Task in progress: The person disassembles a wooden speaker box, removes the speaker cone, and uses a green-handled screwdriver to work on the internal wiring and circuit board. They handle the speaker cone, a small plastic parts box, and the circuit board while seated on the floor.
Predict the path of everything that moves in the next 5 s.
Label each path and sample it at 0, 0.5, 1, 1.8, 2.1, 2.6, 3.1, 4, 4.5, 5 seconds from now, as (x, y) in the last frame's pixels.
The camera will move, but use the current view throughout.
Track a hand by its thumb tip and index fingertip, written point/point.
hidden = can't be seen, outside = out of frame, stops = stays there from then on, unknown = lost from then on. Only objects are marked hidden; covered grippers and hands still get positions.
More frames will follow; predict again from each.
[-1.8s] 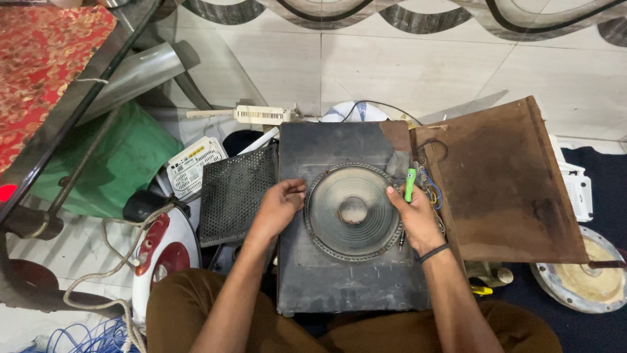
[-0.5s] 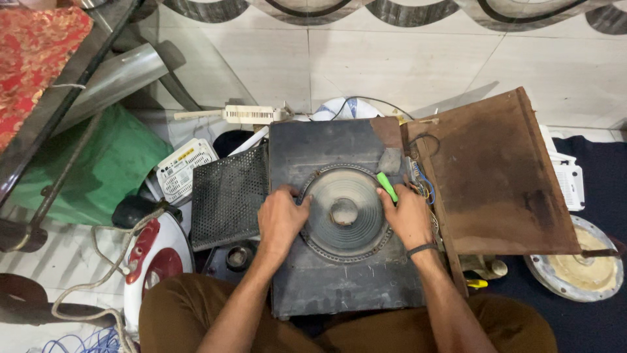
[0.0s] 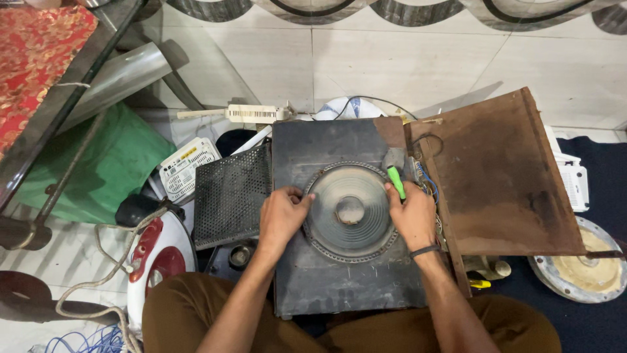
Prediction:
green-handled screwdriver: (402, 194) (403, 191) (411, 189) (404, 195) (400, 197) (397, 198) (373, 204) (338, 223) stops
black metal mesh grille: (233, 196) (233, 196) (233, 196) (233, 196) (233, 196) (233, 196) (233, 196) (233, 196) (214, 185) (215, 184)
left hand: (312, 196)/(299, 194) (307, 190)/(296, 177) (302, 186)/(302, 173) (306, 203)/(304, 184) (306, 203)/(304, 185) (297, 203)/(298, 196) (260, 216)/(251, 208) (276, 228)/(234, 218) (265, 231)/(228, 218) (268, 229)/(234, 216)
right hand: (388, 185)/(397, 194) (388, 182)/(398, 195) (394, 179)/(399, 191) (388, 187)/(393, 195) (385, 189)/(392, 189) (383, 191)/(393, 191) (362, 202)/(368, 195) (329, 222)/(331, 214) stops

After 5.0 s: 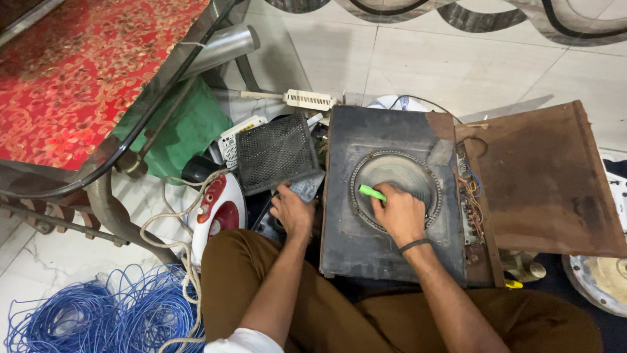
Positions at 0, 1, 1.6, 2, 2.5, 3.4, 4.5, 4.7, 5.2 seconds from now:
green-handled screwdriver: (383, 197) (419, 180) (418, 189) (425, 191) (419, 190) (417, 192) (408, 198) stops
small clear plastic parts box: (307, 187) (370, 158) (380, 172) (387, 173) (388, 173) (392, 182) (393, 174) stops
left hand: (314, 201)/(287, 185) (363, 181)/(346, 144) (370, 197)/(363, 156) (387, 193)/(374, 154) (386, 192)/(373, 156) (389, 199)/(380, 162) (388, 189)/(384, 165) (388, 189)/(385, 166) (388, 190)/(385, 172)
right hand: (374, 195)/(377, 190) (412, 177)/(413, 160) (402, 184)/(411, 167) (406, 186)/(416, 171) (398, 190)/(412, 162) (400, 201)/(413, 164) (403, 193)/(398, 173) (403, 192)/(398, 173) (403, 188)/(402, 174)

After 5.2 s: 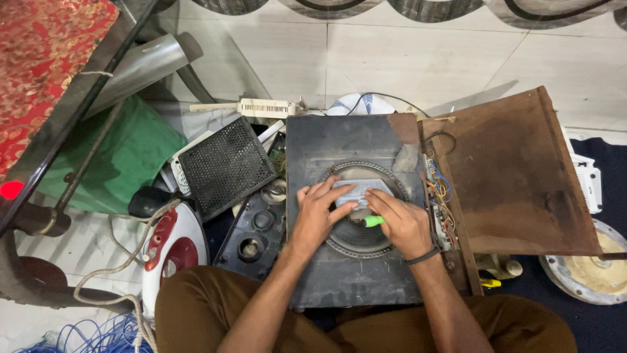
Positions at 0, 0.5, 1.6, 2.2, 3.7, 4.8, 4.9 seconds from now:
green-handled screwdriver: (381, 220) (380, 214) (375, 228) (372, 230) (377, 222) (389, 216) (373, 225)
left hand: (356, 209)/(351, 187) (354, 217)/(344, 176) (328, 187)/(333, 169) (327, 184)/(330, 171) (325, 182)/(326, 169) stops
right hand: (371, 207)/(368, 193) (374, 205)/(365, 187) (368, 233)/(357, 220) (366, 234)/(360, 221) (367, 227)/(364, 219) (368, 219)/(365, 204) (363, 229)/(356, 216)

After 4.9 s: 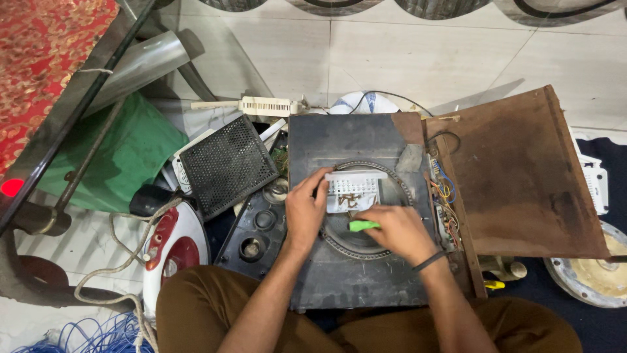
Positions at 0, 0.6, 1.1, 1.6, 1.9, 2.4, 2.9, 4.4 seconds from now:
green-handled screwdriver: (376, 225) (363, 223) (395, 209) (405, 204) (404, 204) (393, 207) (393, 212) (273, 191)
small clear plastic parts box: (353, 192) (350, 184) (350, 192) (351, 193) (354, 195) (356, 198) (354, 200) (260, 195)
left hand: (327, 180)/(328, 166) (321, 175)/(317, 164) (325, 178)/(324, 166) (325, 183)/(327, 169) (321, 200)/(336, 177) (352, 209)/(345, 187) (361, 222)/(352, 191) (278, 206)/(246, 194)
right hand: (366, 229)/(358, 215) (360, 226)/(352, 211) (377, 206)/(377, 192) (389, 197)/(393, 184) (392, 199)/(394, 184) (382, 206)/(382, 189) (380, 209)/(382, 190) (269, 194)/(268, 185)

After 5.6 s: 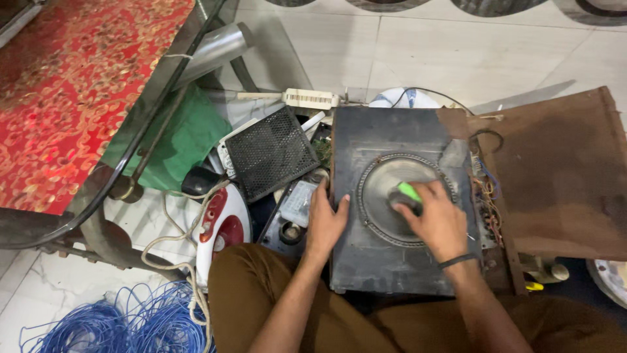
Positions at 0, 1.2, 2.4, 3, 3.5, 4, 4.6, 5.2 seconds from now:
green-handled screwdriver: (418, 198) (485, 184) (476, 145) (468, 173) (427, 186) (438, 187) (431, 204) (419, 214)
round speaker cone driver: (405, 200) (391, 191) (387, 180) (387, 199) (367, 209) (373, 208) (355, 210) (356, 209)
black-fronted wooden speaker box: (403, 201) (398, 196) (415, 186) (415, 188) (393, 195) (399, 195) (384, 196) (384, 196)
left hand: (346, 195)/(323, 176) (319, 184)/(329, 184) (345, 193)/(348, 183) (335, 196)/(341, 196) (326, 199)/(332, 195) (328, 199)/(334, 194) (325, 196)/(335, 198) (331, 192)/(337, 198)
right hand: (397, 207)/(411, 186) (459, 185)/(467, 190) (454, 169)/(441, 129) (445, 196)/(436, 155) (409, 206)/(403, 163) (419, 203)/(415, 159) (409, 217)/(393, 177) (404, 221)/(399, 194)

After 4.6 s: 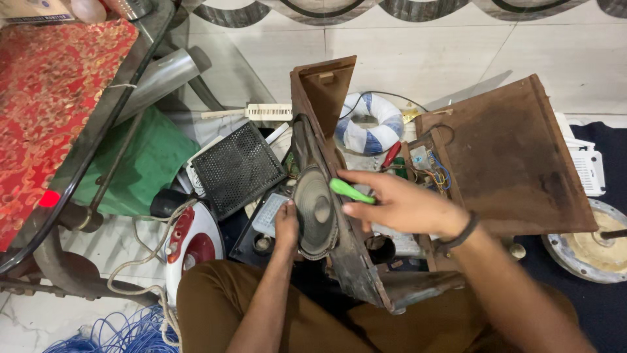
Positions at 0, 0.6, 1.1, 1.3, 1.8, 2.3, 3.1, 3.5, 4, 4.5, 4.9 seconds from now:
green-handled screwdriver: (365, 198) (375, 210) (366, 212) (368, 210) (370, 207) (363, 207) (371, 205) (364, 202) (335, 207) (326, 211) (333, 204)
round speaker cone driver: (317, 212) (318, 212) (321, 208) (322, 205) (326, 206) (319, 208) (331, 205) (320, 207) (313, 205) (309, 216) (311, 216)
black-fronted wooden speaker box: (343, 196) (344, 196) (345, 196) (341, 195) (340, 197) (338, 198) (343, 197) (341, 197) (321, 205) (322, 216) (320, 216)
left hand: (290, 202)/(301, 202) (295, 198)/(303, 202) (299, 197)/(307, 197) (308, 192)/(314, 192) (319, 191)/(308, 182) (322, 211)/(332, 203) (322, 190)/(306, 183) (338, 212)/(328, 189) (324, 214)/(316, 195) (326, 218)/(319, 197) (331, 222)/(326, 200)
right hand: (344, 212)/(333, 176) (361, 218)/(357, 193) (352, 230)/(352, 195) (351, 226)/(356, 184) (348, 225)/(353, 181) (345, 226)/(348, 179) (352, 222)/(356, 181) (352, 219)/(350, 175) (318, 228)/(322, 175) (313, 232)/(308, 181) (319, 229)/(310, 181)

